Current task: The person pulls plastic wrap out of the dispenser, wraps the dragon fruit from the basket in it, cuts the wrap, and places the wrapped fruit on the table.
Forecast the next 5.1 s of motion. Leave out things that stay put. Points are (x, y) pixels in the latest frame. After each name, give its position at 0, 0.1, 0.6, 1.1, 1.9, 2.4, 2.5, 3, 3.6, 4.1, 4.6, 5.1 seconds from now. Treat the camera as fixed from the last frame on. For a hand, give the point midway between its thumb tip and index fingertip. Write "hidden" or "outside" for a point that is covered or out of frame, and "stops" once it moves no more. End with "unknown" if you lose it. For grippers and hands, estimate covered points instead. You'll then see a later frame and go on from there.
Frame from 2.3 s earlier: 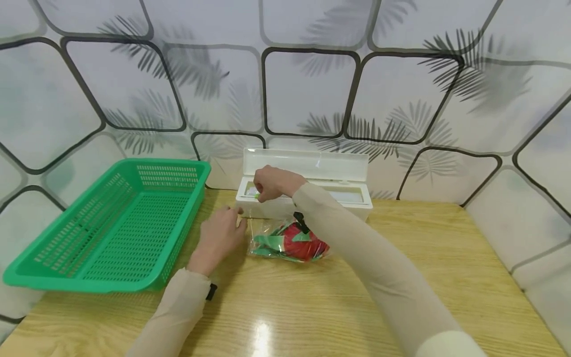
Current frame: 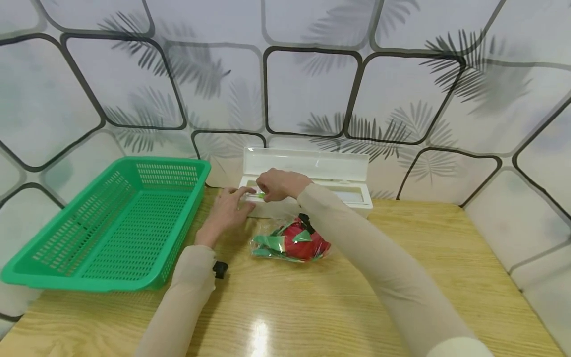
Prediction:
right hand: (266, 196) (267, 194) (262, 197) (262, 196) (266, 197) (268, 198) (269, 198) (268, 198) (270, 196) (273, 197) (276, 198) (279, 199)

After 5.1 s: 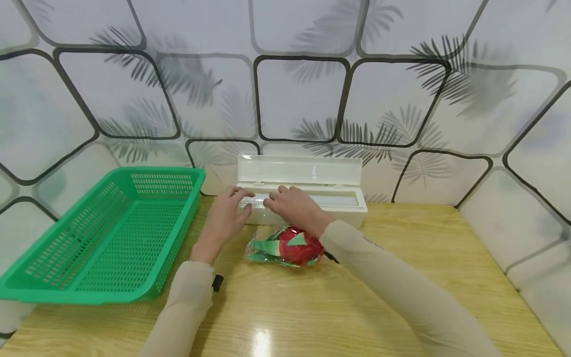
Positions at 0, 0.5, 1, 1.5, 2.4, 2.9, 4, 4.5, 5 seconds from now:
small green slide cutter: hidden hidden hidden (273, 204) (274, 203) (279, 203) (287, 204) (290, 205) hidden
right hand: (274, 204) (272, 204) (276, 204) (273, 206) (275, 206) (277, 205) (289, 207) (290, 207) (295, 206)

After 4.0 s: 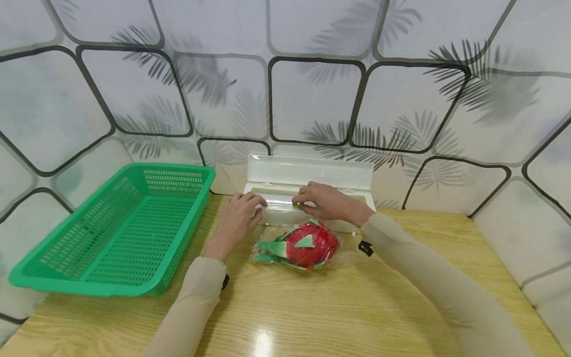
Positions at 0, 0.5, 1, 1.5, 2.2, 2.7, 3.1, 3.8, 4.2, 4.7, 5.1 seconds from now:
right hand: (297, 208) (299, 209) (304, 209) (304, 210) (306, 209) (310, 211) (313, 212) (319, 212) (320, 212) stops

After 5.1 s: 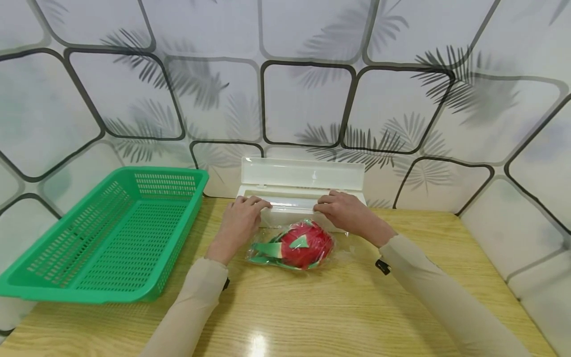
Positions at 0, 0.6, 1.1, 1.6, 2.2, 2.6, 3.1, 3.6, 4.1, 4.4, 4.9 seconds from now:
right hand: (317, 212) (321, 212) (324, 212) (325, 212) (326, 213) (327, 213) (330, 213) stops

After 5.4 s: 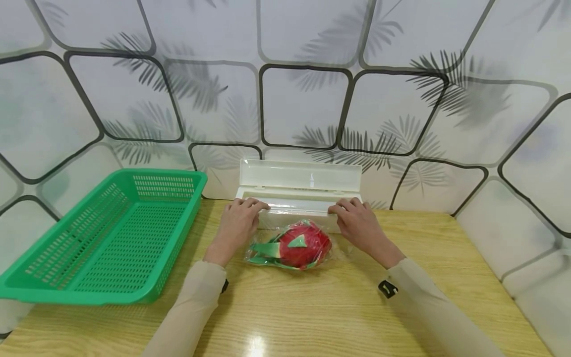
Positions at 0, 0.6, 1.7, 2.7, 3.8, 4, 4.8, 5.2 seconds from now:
small green slide cutter: hidden hidden (337, 211) (338, 211) (346, 211) (346, 211) stops
right hand: (332, 214) (336, 213) (339, 212) (342, 211) (346, 212) (346, 212) (350, 213) (351, 214)

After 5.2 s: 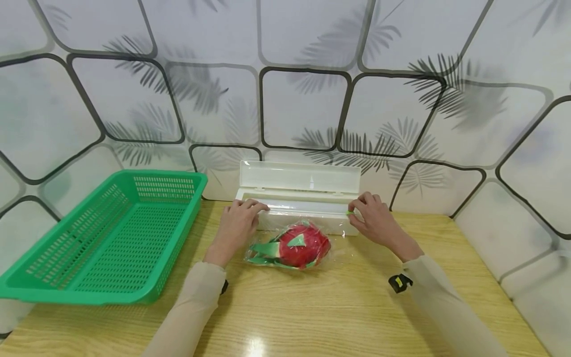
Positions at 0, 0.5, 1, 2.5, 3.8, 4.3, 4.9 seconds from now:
right hand: (351, 215) (351, 214) (353, 214) (356, 213) (364, 215) (364, 216) (344, 226)

